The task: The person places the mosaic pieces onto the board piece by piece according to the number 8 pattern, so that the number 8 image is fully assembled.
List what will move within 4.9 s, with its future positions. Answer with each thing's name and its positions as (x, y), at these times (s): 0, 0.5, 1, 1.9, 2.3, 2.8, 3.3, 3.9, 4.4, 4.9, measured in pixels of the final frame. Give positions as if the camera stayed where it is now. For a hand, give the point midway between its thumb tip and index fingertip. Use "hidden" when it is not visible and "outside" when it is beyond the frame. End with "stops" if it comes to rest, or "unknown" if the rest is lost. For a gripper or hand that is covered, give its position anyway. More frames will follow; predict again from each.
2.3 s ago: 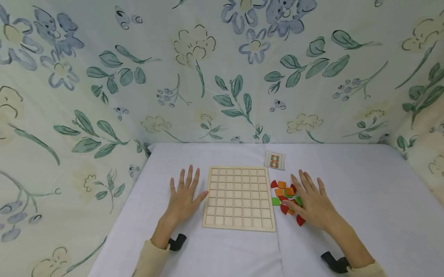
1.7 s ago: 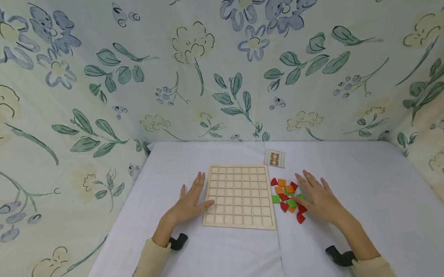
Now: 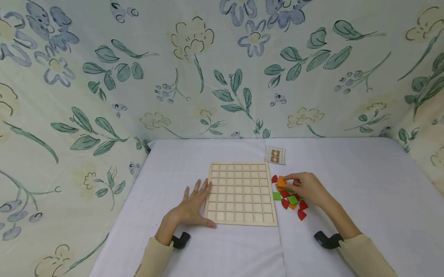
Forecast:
orange square tile: (282, 183) (252, 175) (242, 173) (238, 174) stops
red quarter-circle tile: (295, 182) (295, 182) (295, 182) (295, 182) (296, 183) (296, 183) (296, 183) (298, 180) (297, 180) (285, 177)
right hand: (288, 185) (257, 175) (247, 174) (244, 175) (266, 171) (293, 179) (302, 184) (303, 184) (303, 183) (290, 179)

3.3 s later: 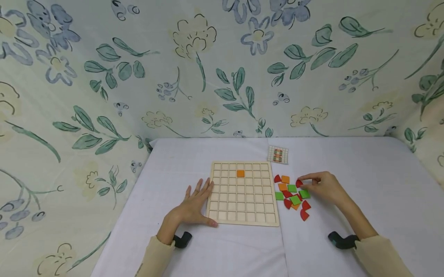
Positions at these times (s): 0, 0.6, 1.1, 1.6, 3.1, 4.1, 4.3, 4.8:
red quarter-circle tile: (299, 183) (301, 181) (300, 180) (288, 177) (250, 174) stops
right hand: (305, 184) (306, 184) (306, 183) (293, 179) (256, 175) (259, 174) (272, 174) (291, 178)

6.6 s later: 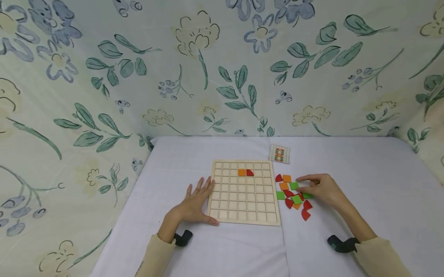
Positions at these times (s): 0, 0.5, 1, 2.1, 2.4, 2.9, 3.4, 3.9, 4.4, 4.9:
green square tile: (294, 185) (292, 185) (283, 181) (253, 180) stops
right hand: (301, 186) (300, 188) (290, 182) (258, 181) (258, 181) (256, 181) (274, 180) (297, 188) (293, 195) (297, 189)

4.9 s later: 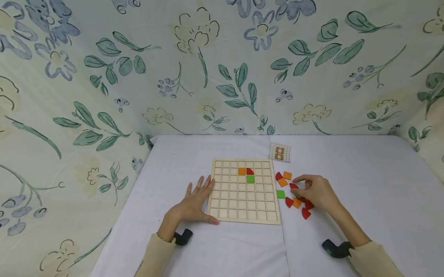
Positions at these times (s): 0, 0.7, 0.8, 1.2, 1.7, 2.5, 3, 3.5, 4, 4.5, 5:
red quarter-circle tile: (293, 186) (297, 185) (297, 184) (298, 182) (298, 182) (262, 184) (253, 186) stops
right hand: (297, 188) (299, 186) (300, 185) (302, 184) (304, 184) (268, 186) (258, 189) (258, 188) (256, 188) (282, 185) (297, 180)

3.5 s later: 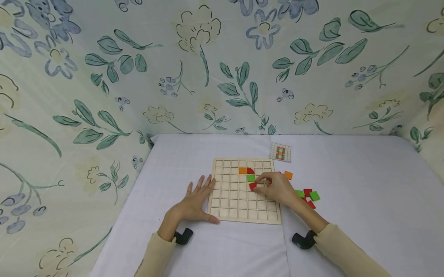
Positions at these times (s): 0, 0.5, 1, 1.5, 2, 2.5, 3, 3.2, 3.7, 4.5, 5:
orange square tile: (289, 175) (289, 175) (289, 175) (289, 175) (287, 175) (291, 176) (273, 176) (264, 179) (250, 183) (243, 186) (243, 186)
right hand: (259, 187) (256, 187) (283, 185) (298, 180) (295, 177) (299, 179) (280, 180) (272, 182) (256, 185) (249, 187) (255, 187)

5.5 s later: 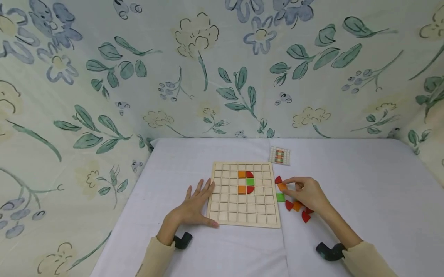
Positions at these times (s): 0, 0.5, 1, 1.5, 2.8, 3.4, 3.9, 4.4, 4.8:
red quarter-circle tile: (278, 180) (278, 180) (278, 180) (278, 180) (262, 176) (237, 174) (235, 175) stops
right hand: (287, 189) (288, 188) (290, 185) (281, 180) (268, 177) (242, 175) (239, 175) (240, 175) (258, 175)

